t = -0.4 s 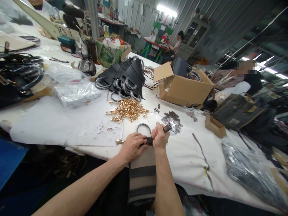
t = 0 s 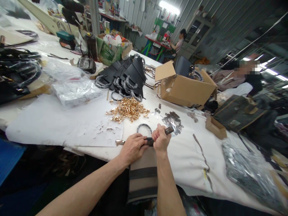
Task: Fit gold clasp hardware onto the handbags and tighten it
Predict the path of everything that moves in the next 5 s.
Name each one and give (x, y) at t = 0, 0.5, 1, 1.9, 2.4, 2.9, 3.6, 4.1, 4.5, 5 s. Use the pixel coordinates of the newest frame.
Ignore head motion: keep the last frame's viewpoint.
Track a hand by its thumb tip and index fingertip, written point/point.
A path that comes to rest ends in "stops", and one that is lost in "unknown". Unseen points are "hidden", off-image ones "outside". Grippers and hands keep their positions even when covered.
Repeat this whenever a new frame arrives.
tan and black handbag panel: (144, 168) (145, 168) (148, 166) (149, 164) (146, 165) (148, 165) stops
dark flat metal tool: (162, 135) (173, 149) (160, 141) (158, 149) (165, 139) (153, 137) (158, 146) (160, 156) (156, 158) (144, 150)
left hand: (148, 146)/(150, 144) (147, 147)/(149, 143) (147, 147)/(149, 143) (146, 149)/(149, 142) (147, 151)/(148, 139) (146, 151)/(148, 140) (147, 151)/(146, 142) (138, 154)/(139, 139) (135, 150)/(136, 140) (135, 149)/(136, 142)
right hand: (158, 124)/(161, 135) (168, 135)/(167, 147) (161, 132)/(161, 143) (157, 137)/(155, 148) (162, 126)/(163, 138) (149, 126)/(151, 137) (156, 134)/(157, 146) (165, 145)/(163, 158) (160, 144)/(159, 158) (139, 150)/(137, 147)

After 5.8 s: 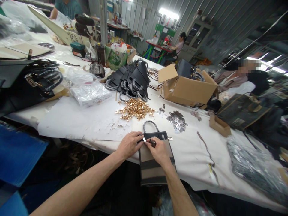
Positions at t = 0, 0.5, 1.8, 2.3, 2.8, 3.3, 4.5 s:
dark flat metal tool: (152, 143) (152, 143) (157, 140) (152, 138) (146, 127) (144, 122) (180, 138)
right hand: (146, 142)/(146, 143) (146, 142)/(145, 141) (163, 134)/(161, 146) (164, 137)/(160, 147) (153, 125)/(152, 135) (151, 117)/(151, 128) (172, 130)/(173, 140)

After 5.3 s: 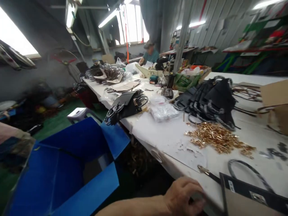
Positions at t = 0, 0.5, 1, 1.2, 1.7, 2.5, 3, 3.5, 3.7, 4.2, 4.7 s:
long cream tape strip: hidden (153, 153) (153, 153) (129, 126) (129, 128) (156, 171) (186, 193) outside outside outside outside
left hand: (204, 201)/(205, 191) (157, 157)/(153, 149) (129, 130)/(128, 128) (130, 125)/(129, 124) (131, 125)/(128, 128) (167, 148)/(170, 151) (229, 186)/(230, 198) outside outside outside outside

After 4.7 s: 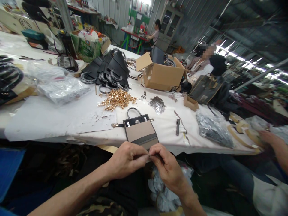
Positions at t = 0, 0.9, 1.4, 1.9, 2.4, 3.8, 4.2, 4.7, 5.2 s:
long cream tape strip: (124, 155) (112, 146) (113, 144) (114, 144) (113, 143) (113, 144) (112, 159) (114, 156) (115, 148)
left hand: (147, 156)/(145, 164) (138, 136)/(137, 142) (136, 134)/(135, 139) (136, 135)/(137, 139) (137, 134)/(137, 139) (137, 134)/(138, 139) (136, 135)/(135, 124) (137, 142)/(141, 130) (139, 141)/(139, 147)
right hand: (153, 157)/(151, 159) (147, 118)/(146, 114) (145, 119)/(143, 115) (145, 119)/(142, 115) (144, 119)/(145, 118) (141, 117)/(142, 117) (149, 118)/(148, 116) (139, 139)/(137, 140) (143, 140)/(141, 141)

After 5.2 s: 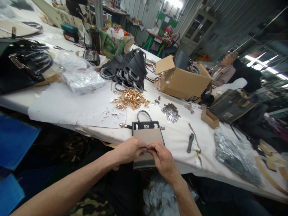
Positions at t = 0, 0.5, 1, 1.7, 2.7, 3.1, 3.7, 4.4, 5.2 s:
long cream tape strip: (119, 150) (113, 155) (111, 147) (112, 144) (112, 152) (108, 165) (111, 164) (101, 149) (100, 147)
small piece of tape: hidden (154, 144) (146, 127) stops
small piece of tape: hidden hidden hidden hidden hidden hidden (144, 161) (136, 126) (136, 125)
left hand: (146, 150)/(145, 156) (144, 149)/(144, 153) (143, 145)/(143, 147) (143, 144)/(144, 147) (139, 152)/(147, 135) (143, 150)/(146, 153) (145, 145)/(142, 151) (140, 148)/(139, 152) (134, 144)/(135, 148)
right hand: (150, 149)/(148, 151) (154, 145)/(154, 139) (147, 126)/(147, 120) (145, 122)/(144, 122) (144, 150)/(140, 148) (148, 150)/(145, 151) (150, 158)/(147, 161) (138, 127)/(138, 127) (137, 121)/(136, 121)

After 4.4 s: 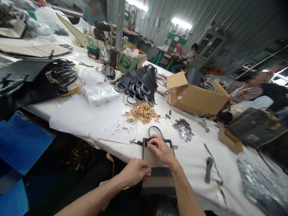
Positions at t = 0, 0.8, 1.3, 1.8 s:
long cream tape strip: (112, 171) (113, 170) (95, 165) (95, 165)
left hand: (151, 171)/(150, 176) (145, 167)/(146, 170) unknown
right hand: (150, 145)/(149, 145) (148, 138)/(147, 138) (175, 150)/(173, 148) (174, 160)/(174, 157)

